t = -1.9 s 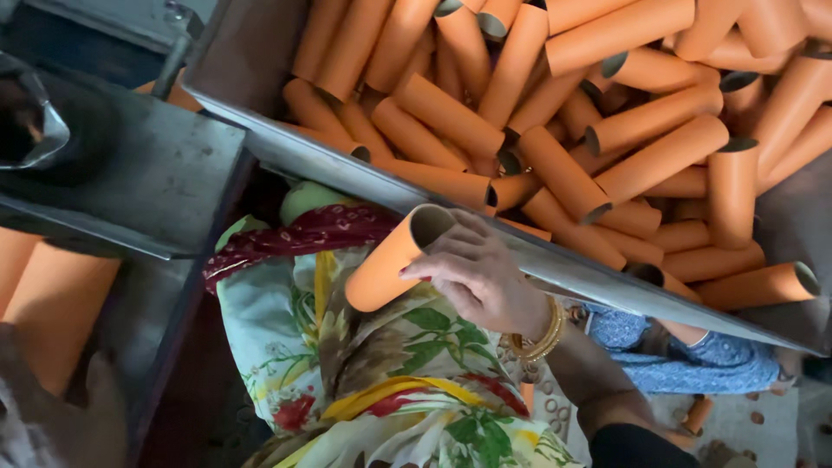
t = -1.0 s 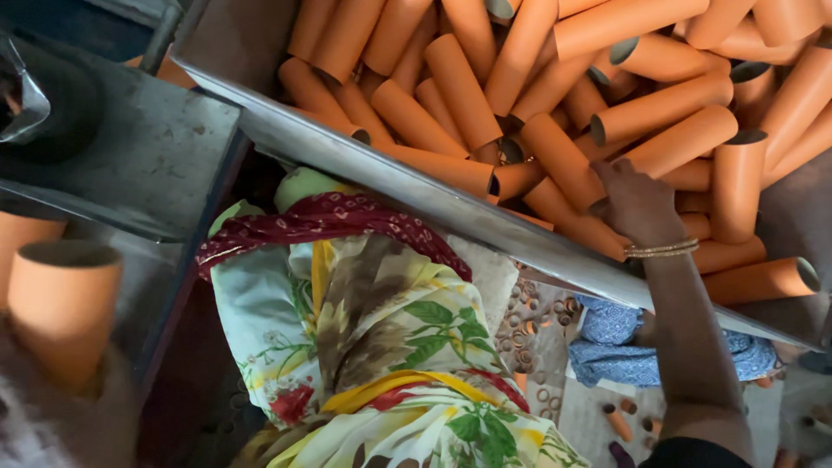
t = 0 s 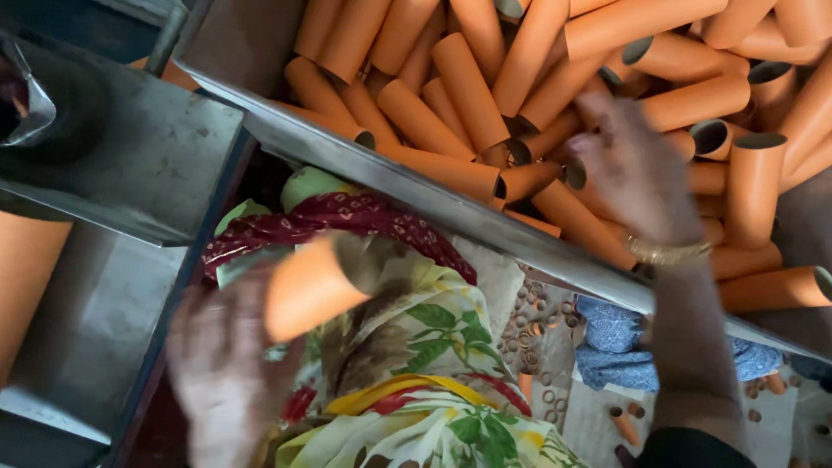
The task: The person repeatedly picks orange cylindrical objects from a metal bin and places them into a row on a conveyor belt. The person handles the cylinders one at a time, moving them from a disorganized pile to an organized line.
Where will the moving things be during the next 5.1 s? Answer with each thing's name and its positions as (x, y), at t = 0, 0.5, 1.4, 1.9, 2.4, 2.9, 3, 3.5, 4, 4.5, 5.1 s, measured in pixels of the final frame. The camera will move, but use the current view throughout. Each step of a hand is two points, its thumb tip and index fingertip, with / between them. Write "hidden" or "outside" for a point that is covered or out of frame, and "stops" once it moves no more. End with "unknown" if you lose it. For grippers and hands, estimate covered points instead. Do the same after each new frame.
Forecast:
orange cardboard tube: (318, 283) (64, 299) (24, 299) outside outside outside outside outside outside outside hidden
orange cardboard tube: (679, 105) (679, 105) (679, 105) (653, 111) (534, 99) (151, 349) (53, 342) outside stops
orange cardboard tube: hidden (620, 164) (625, 160) (623, 148) (527, 123) (360, 309) (365, 302) (349, 317) (169, 265) outside outside
orange cardboard tube: hidden hidden hidden hidden hidden hidden hidden hidden (426, 58) (421, 74) (388, 288)
left hand: (299, 324)/(255, 265) (116, 351)/(19, 325) (84, 342)/outside (77, 342)/outside (299, 332)/(243, 287) (213, 337)/(119, 301) (133, 323)/(24, 300) (276, 360)/(217, 286) (183, 321)/(81, 262) (145, 291)/(43, 247) (406, 336)/(335, 258)
right hand: (584, 151)/(594, 116) (637, 159)/(656, 140) (676, 131)/(700, 110) (673, 118)/(688, 100) (635, 133)/(656, 132) (388, 318)/(365, 321) (404, 299)/(381, 303) (388, 328)/(373, 338) (476, 124)/(474, 88) (466, 85)/(461, 64) (385, 379)/(372, 420)

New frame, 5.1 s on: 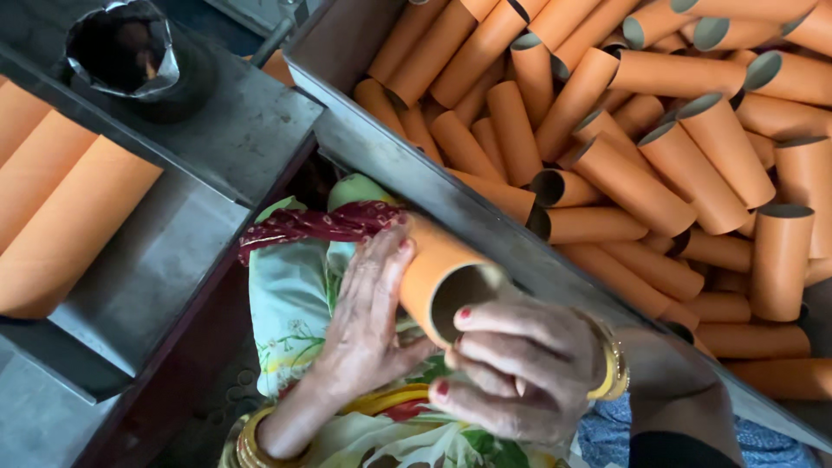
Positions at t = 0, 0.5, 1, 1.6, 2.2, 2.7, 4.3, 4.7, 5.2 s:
orange cardboard tube: (442, 279) (207, 216) (91, 201) (102, 222) (40, 203) (40, 203) hidden hidden hidden
orange cardboard tube: hidden hidden hidden (380, 35) (74, 237) (73, 238) hidden hidden hidden
orange cardboard tube: hidden hidden hidden (414, 125) (143, 271) (145, 267) hidden hidden hidden
orange cardboard tube: hidden hidden hidden hidden hidden hidden (140, 201) (135, 194) (82, 200)
orange cardboard tube: hidden hidden hidden hidden hidden hidden (692, 166) (664, 141) (607, 44)
orange cardboard tube: hidden hidden hidden hidden hidden hidden (657, 192) (649, 187) (684, 124)
left hand: (442, 335)/(403, 243) (233, 248)/(157, 182) (128, 246)/(27, 195) (98, 267)/outside (185, 307)/(59, 252) (171, 300)/(75, 240) (222, 268)/(150, 204) (178, 261)/(108, 216) (240, 277)/(176, 225)
right hand: (438, 351)/(427, 380) (562, 118)/(558, 92) (577, 110)/(580, 101) (475, 91)/(471, 80) (173, 183)/(152, 162) (229, 203)/(176, 163) (710, 201)/(766, 165) (692, 183)/(737, 153) (705, 125)/(729, 89)

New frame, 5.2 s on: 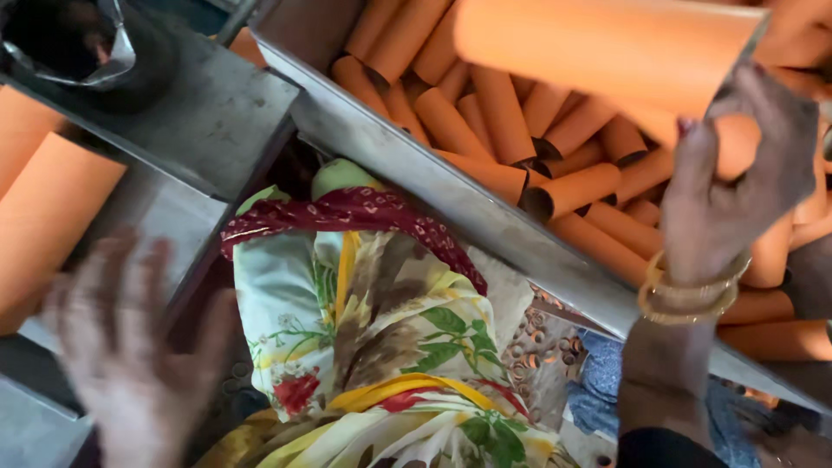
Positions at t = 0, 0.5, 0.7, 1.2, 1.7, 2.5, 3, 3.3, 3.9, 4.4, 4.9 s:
orange cardboard tube: (605, 45) (141, 263) (72, 233) outside outside outside hidden hidden hidden hidden hidden
orange cardboard tube: (682, 130) (366, 255) (406, 234) (368, 288) (82, 246) (64, 236) (65, 244) (65, 244) hidden hidden hidden
orange cardboard tube: hidden (560, 140) (560, 140) (560, 140) (560, 140) (626, 190) (530, 330) (240, 258) (116, 210) stops
orange cardboard tube: hidden hidden hidden hidden hidden (684, 117) (550, 189) (485, 240) (430, 286) (117, 255) (106, 248)
left hand: (224, 296)/(149, 251) (169, 287)/(89, 237) (95, 290)/(12, 241) (346, 336)/(331, 257) (99, 305)/(13, 266) (111, 300)/(36, 274) (398, 338)/(366, 301) (238, 296)/(163, 232) (360, 359)/(298, 289) (168, 292)/(94, 229) (127, 284)/(46, 253)
right hand: (704, 129)/(731, 94) (416, 284)/(391, 282) (458, 247)/(444, 240) (399, 310)/(374, 310) (570, 85)/(565, 42) (669, 149)/(663, 137) (533, 290)/(546, 257) (458, 260)/(448, 268) (416, 311)/(409, 309) (661, 100)/(711, 52) (675, 125)/(712, 102)

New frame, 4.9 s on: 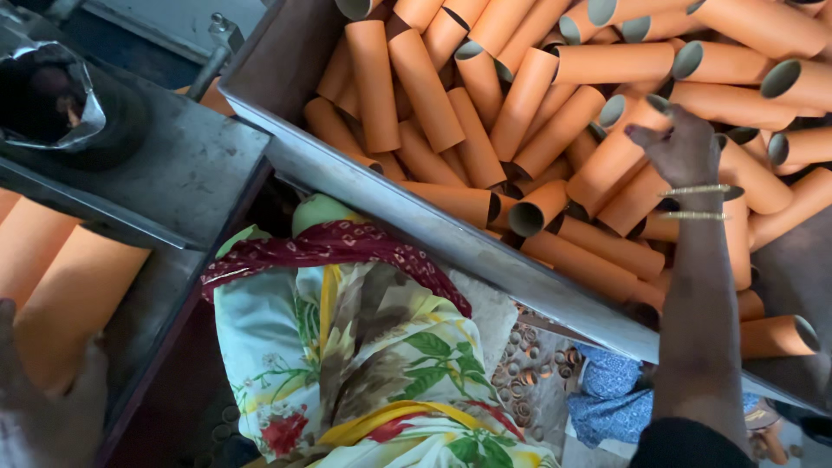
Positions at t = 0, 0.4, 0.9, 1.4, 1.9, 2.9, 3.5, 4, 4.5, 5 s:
orange cardboard tube: (78, 306) (20, 250) (20, 250) (20, 250) (20, 250) hidden hidden hidden hidden hidden
orange cardboard tube: (618, 153) (435, 266) (102, 300) (83, 296) (50, 270) outside outside outside outside hidden
orange cardboard tube: hidden hidden hidden hidden (628, 141) outside outside stops
orange cardboard tube: hidden hidden hidden hidden (568, 177) (99, 361) (54, 315) (9, 362) outside outside
orange cardboard tube: hidden hidden hidden hidden hidden hidden hidden (426, 109) (230, 306) (45, 325)
orange cardboard tube: hidden hidden hidden hidden hidden hidden (470, 130) (470, 130) (470, 130) (505, 109)
left hand: (104, 338)/(19, 317) (360, 361)/(321, 291) (147, 343)/(50, 303) (105, 345)/(14, 309) (114, 337)/(38, 310) (131, 403)/(7, 376) (78, 380)/outside (151, 366)/(68, 334) (220, 346)/(179, 302) (94, 385)/outside
right hand: (623, 131)/(654, 107) (497, 299)/(523, 265) (653, 134)/(691, 100) (575, 172)/(565, 165) (604, 163)/(596, 152) (128, 287)/(83, 298) (361, 133)/(343, 98) (454, 140)/(448, 84) (382, 215)/(360, 155) (500, 116)/(505, 60)

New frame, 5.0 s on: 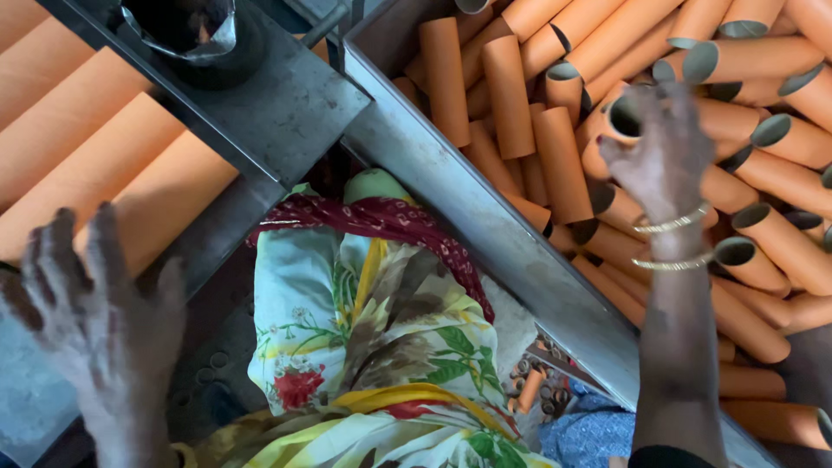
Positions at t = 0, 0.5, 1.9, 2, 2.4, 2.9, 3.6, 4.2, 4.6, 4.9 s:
orange cardboard tube: (162, 202) (174, 126) (174, 126) (174, 126) hidden hidden hidden hidden hidden hidden
orange cardboard tube: (614, 137) (400, 271) (181, 199) (181, 199) (181, 199) (181, 199) hidden hidden hidden hidden
orange cardboard tube: hidden hidden (360, 233) (285, 224) (207, 209) (135, 154) stops
orange cardboard tube: hidden (649, 213) (649, 213) (649, 213) (638, 203) (705, 110) (202, 229) (88, 189) stops
orange cardboard tube: hidden (648, 255) (648, 255) (648, 255) (644, 241) (689, 172) (437, 268) (406, 295) (226, 239) (211, 228)
left hand: (173, 273)/(104, 230) (349, 303)/(343, 235) (308, 279)/(302, 213) (268, 273)/(247, 208) (192, 274)/(149, 231) (293, 283)/(245, 227) (213, 267)/(159, 219) (385, 338)/(376, 258) (237, 278)/(177, 232) (216, 279)/(158, 237)
right hand: (602, 143)/(629, 92) (478, 288)/(478, 229) (698, 209)/(731, 180) (723, 235)/(750, 216) (683, 225)/(707, 202) (760, 194)/(776, 179) (486, 260)/(476, 249) (452, 313)/(442, 308) (605, 207)/(599, 174) (576, 212)/(605, 176)

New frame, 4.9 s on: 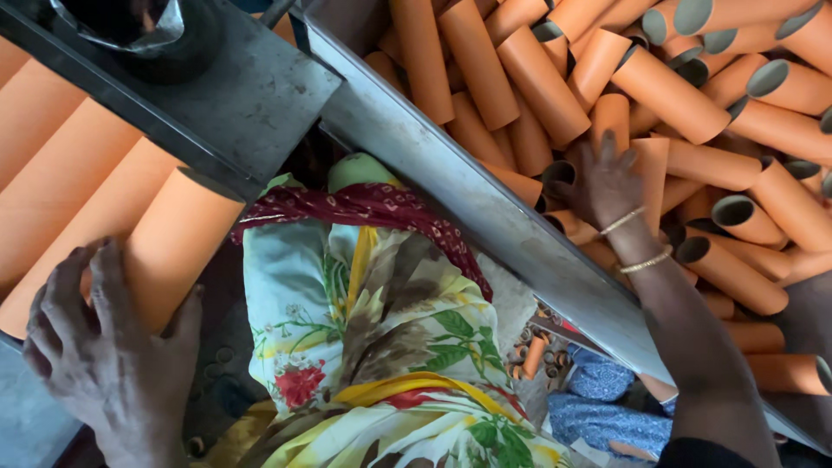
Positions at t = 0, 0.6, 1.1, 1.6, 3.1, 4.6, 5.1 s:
orange cardboard tube: (175, 247) (91, 259) stops
orange cardboard tube: (610, 133) (608, 145) (134, 424) (31, 425) outside stops
orange cardboard tube: (650, 182) (721, 62) (328, 315) (294, 345) (93, 413) (56, 369) outside
orange cardboard tube: hidden hidden hidden hidden hidden (450, 87) (559, 74)
left hand: (185, 304)/(112, 270) (270, 327)/(209, 277) (229, 364)/(207, 304) (153, 373)/(62, 342) (167, 395)/(92, 370) (116, 379)/(8, 370) (113, 401)/(16, 389)
right hand: (557, 193)/(584, 154) (675, 184)/(697, 138) (470, 290)/(471, 203) (421, 320)/(415, 233) (329, 263)/(282, 229) (478, 96)/(458, 64) (508, 124)/(502, 113)

